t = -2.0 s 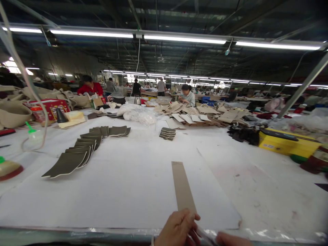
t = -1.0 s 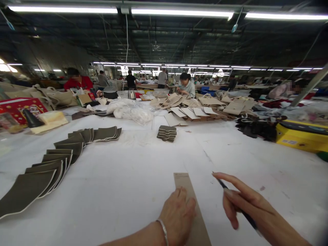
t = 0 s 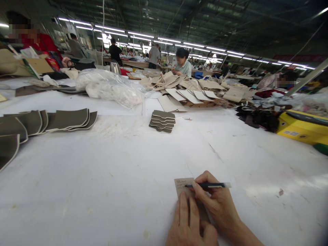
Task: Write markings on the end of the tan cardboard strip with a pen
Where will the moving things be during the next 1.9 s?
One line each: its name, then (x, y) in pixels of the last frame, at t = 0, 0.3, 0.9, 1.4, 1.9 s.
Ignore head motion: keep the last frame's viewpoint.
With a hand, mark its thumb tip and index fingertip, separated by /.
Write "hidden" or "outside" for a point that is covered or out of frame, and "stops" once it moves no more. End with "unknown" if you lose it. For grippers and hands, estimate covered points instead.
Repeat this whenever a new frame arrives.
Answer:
left hand: (198, 218)/(201, 216) (198, 220)/(205, 227) (194, 220)/(203, 224) (201, 217)/(204, 226) (199, 218)/(204, 227)

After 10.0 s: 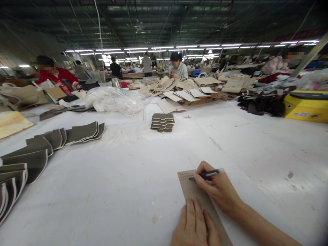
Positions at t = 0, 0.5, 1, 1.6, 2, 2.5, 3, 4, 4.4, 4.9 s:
black pen: (207, 174) (206, 174) (209, 172) (207, 172) (211, 165) (271, 240) hidden outside (232, 225) (226, 216)
tan cardboard strip: (204, 205) (204, 205) (204, 205) (204, 205) (204, 205) (204, 205) (204, 205) (204, 205) (203, 214) (203, 214)
left hand: (207, 220)/(206, 215) (208, 219)/(206, 215) (208, 218)/(206, 214) (208, 221)/(207, 214) (205, 221)/(212, 208) outside unknown
right hand: (195, 173)/(199, 180) (194, 172)/(199, 180) (196, 171)/(201, 178) (195, 173)/(200, 179) (201, 162)/(206, 169) (261, 239)/(249, 237) unknown

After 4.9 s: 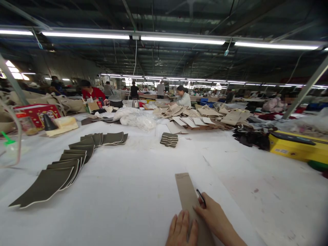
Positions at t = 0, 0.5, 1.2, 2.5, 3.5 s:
black pen: (202, 198) (217, 200) (221, 183) (213, 196) (220, 195)
tan cardboard strip: (191, 206) (204, 208) (205, 207) (202, 202) (203, 207)
right hand: (198, 205)/(200, 206) (212, 208)/(215, 208) (217, 174)/(212, 186) (207, 189)/(211, 199) (205, 214)/(208, 203)

